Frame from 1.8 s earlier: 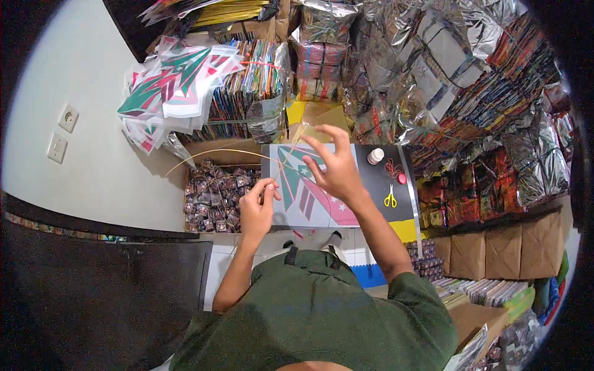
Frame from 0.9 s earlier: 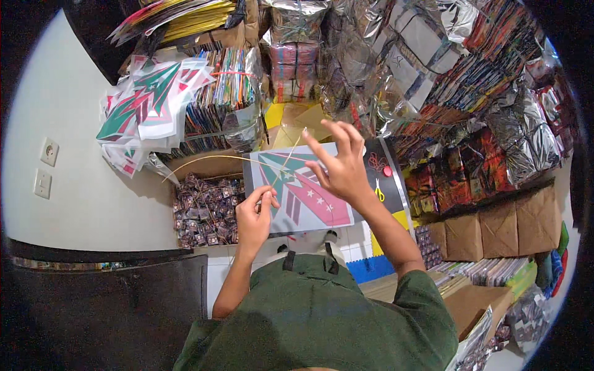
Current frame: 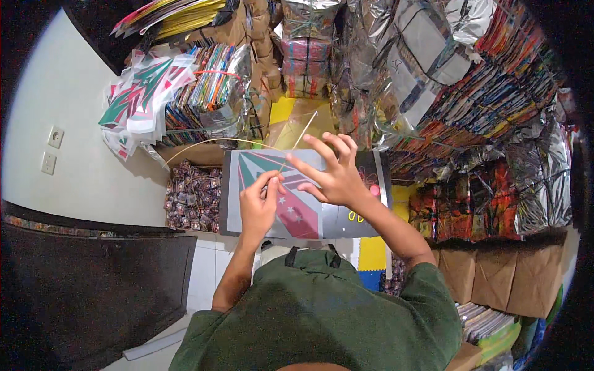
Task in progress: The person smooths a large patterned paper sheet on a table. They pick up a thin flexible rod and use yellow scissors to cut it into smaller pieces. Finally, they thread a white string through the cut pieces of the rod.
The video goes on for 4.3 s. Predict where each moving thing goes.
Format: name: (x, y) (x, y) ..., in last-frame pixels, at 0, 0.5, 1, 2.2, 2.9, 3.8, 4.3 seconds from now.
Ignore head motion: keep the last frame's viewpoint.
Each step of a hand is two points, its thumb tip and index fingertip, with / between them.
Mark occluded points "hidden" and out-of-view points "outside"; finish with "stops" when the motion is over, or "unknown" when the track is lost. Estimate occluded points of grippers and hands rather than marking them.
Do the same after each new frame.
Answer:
bamboo kite frame: (291, 151) (287, 157) (244, 164) (244, 177) (234, 187) (246, 157) (234, 167)
left hand: (275, 178)/(280, 176) (274, 182)/(279, 179) (230, 191)/(237, 188) (235, 200)/(239, 195) (235, 213)/(238, 207) (229, 187)/(236, 185) (217, 191)/(224, 190)
right hand: (301, 179)/(293, 155) (306, 167)/(300, 137) (258, 182)/(252, 155) (351, 165)/(353, 155) (343, 171)/(345, 167) (245, 196)/(238, 180) (239, 184)/(229, 166)

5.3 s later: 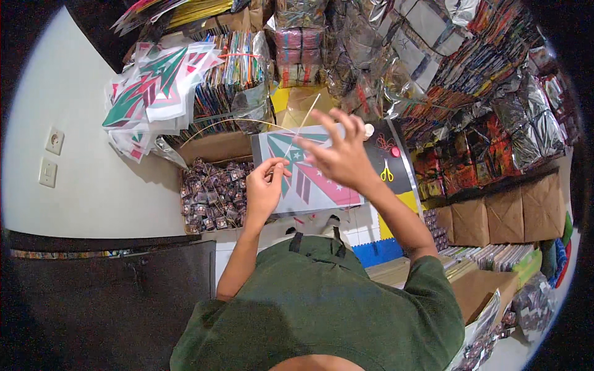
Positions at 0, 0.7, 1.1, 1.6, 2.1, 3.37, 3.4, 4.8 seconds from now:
bamboo kite frame: (298, 133) (322, 123) (346, 120) (354, 119) (354, 118) (331, 137) (332, 136) (326, 134)
left hand: (280, 163)/(286, 164) (311, 156)/(315, 151) (337, 158)/(339, 156) (350, 158)/(350, 155) (351, 158)/(351, 155) (333, 179)/(334, 173) (334, 179)/(334, 173) (324, 176)/(327, 170)
right hand: (312, 152)/(302, 133) (351, 140)/(361, 116) (378, 113)/(380, 88) (383, 105)/(377, 85) (383, 95)/(379, 78) (367, 107)/(360, 91) (366, 107)/(359, 91) (356, 115)/(348, 98)

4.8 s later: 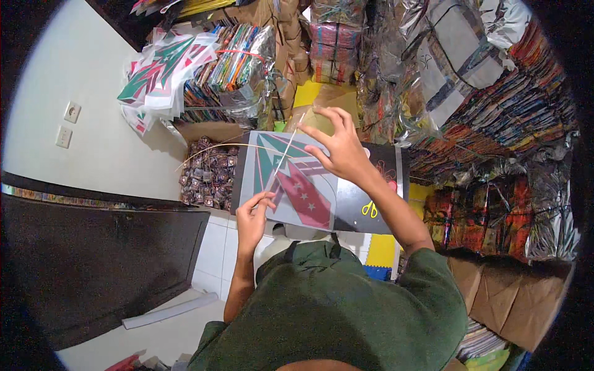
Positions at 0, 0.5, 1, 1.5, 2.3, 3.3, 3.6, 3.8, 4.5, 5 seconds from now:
bamboo kite frame: (284, 155) (261, 148) (242, 138) (237, 133) (233, 124) (231, 123) (228, 121) (230, 121) (255, 120) (247, 123)
left hand: (265, 199)/(272, 193) (239, 192)/(247, 188) (220, 184)/(229, 179) (213, 177)/(223, 174) (215, 175)/(225, 171) (215, 178)/(224, 171) (214, 177)/(224, 168) (217, 177)/(225, 168) (239, 176)/(248, 165) (244, 166)/(250, 159)
right hand: (310, 145)/(304, 123) (272, 154)/(263, 133) (235, 175)/(222, 152) (226, 189)/(213, 167) (224, 181)/(222, 164) (221, 183)/(222, 166) (218, 183)/(220, 166) (220, 183)/(221, 165) (235, 180)/(241, 161) (337, 178)/(338, 167)

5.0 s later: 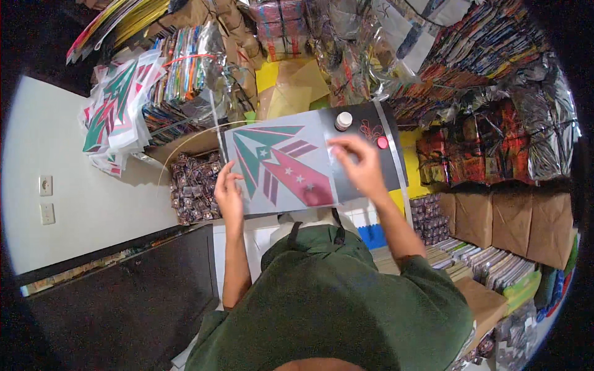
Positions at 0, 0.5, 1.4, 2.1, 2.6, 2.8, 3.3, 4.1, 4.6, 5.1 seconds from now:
bamboo kite frame: (218, 127) (224, 148) (247, 115) (243, 113) (227, 127) (226, 125) (245, 110) (308, 85) (316, 98) (322, 105)
left hand: (230, 172)/(234, 162) (239, 197)/(240, 189) (240, 178)/(248, 176) (224, 180)/(232, 177) (209, 191)/(216, 189) (209, 191)/(215, 188) (224, 179)/(231, 175) (287, 156)/(291, 153) (296, 166)/(300, 162) (301, 171)/(305, 167)
right hand: (330, 155)/(327, 142) (348, 130)/(347, 122) (292, 151)/(283, 129) (240, 179)/(230, 150) (225, 190)/(213, 164) (223, 200)/(209, 177) (240, 188)/(225, 166) (310, 153)/(302, 124) (363, 90)/(362, 59) (360, 87)/(354, 61)

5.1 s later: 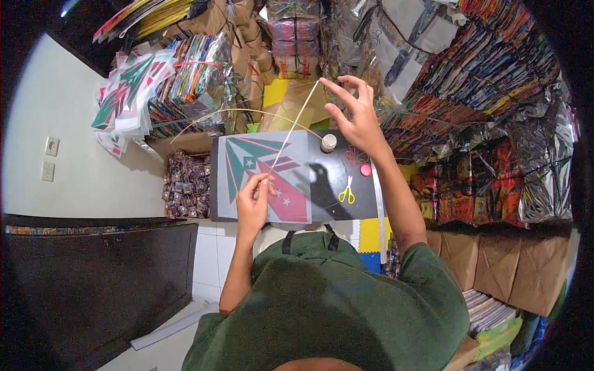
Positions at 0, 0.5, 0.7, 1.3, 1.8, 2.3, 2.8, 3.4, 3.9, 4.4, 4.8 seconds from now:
bamboo kite frame: (295, 122) (299, 120) (297, 119) (264, 136) (237, 145) (263, 137) (261, 140) (259, 140) (262, 139) (273, 146) (253, 138)
left hand: (266, 180)/(271, 178) (270, 178)/(275, 176) (269, 177)/(274, 176) (248, 190)/(254, 186) (232, 205)/(236, 197) (244, 197)/(250, 190) (243, 200)/(248, 192) (241, 200)/(247, 192) (244, 199)/(249, 191) (247, 203)/(251, 198) (242, 202)/(245, 197)
right hand: (327, 107)/(323, 82) (321, 120)/(315, 96) (317, 129)/(309, 106) (333, 129)/(334, 121) (323, 141)/(328, 133) (281, 136)/(272, 115) (279, 140)/(269, 121) (278, 149)/(264, 131) (286, 135)/(275, 116) (324, 122)/(322, 118) (325, 152)/(329, 145)

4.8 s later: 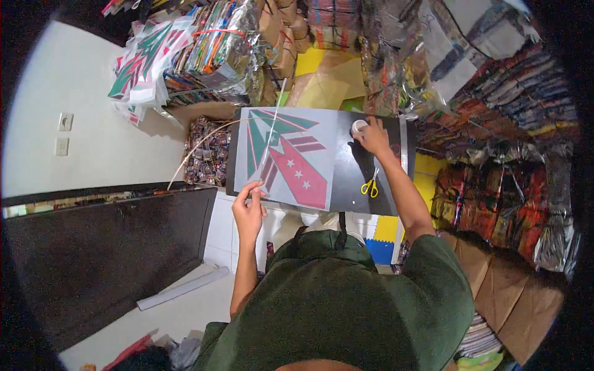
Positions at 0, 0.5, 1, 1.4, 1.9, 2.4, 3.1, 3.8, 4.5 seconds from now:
bamboo kite frame: (275, 119) (273, 113) (288, 107) (271, 99) (249, 85) (235, 89) (212, 94) (218, 97) (248, 100)
left hand: (256, 188)/(261, 183) (257, 185)/(261, 180) (261, 181)/(266, 177) (245, 173)/(252, 168) (219, 164)/(227, 159) (203, 164)/(213, 161) (188, 169)/(196, 163) (191, 170)/(199, 165) (211, 169)/(220, 164)
right hand: (354, 137)/(360, 130) (360, 129)/(365, 125) (334, 117)/(332, 103) (287, 168)/(282, 152) (229, 168)/(221, 147) (208, 172)/(199, 149) (211, 171)/(199, 150) (211, 169)/(193, 146) (232, 168)/(228, 136)

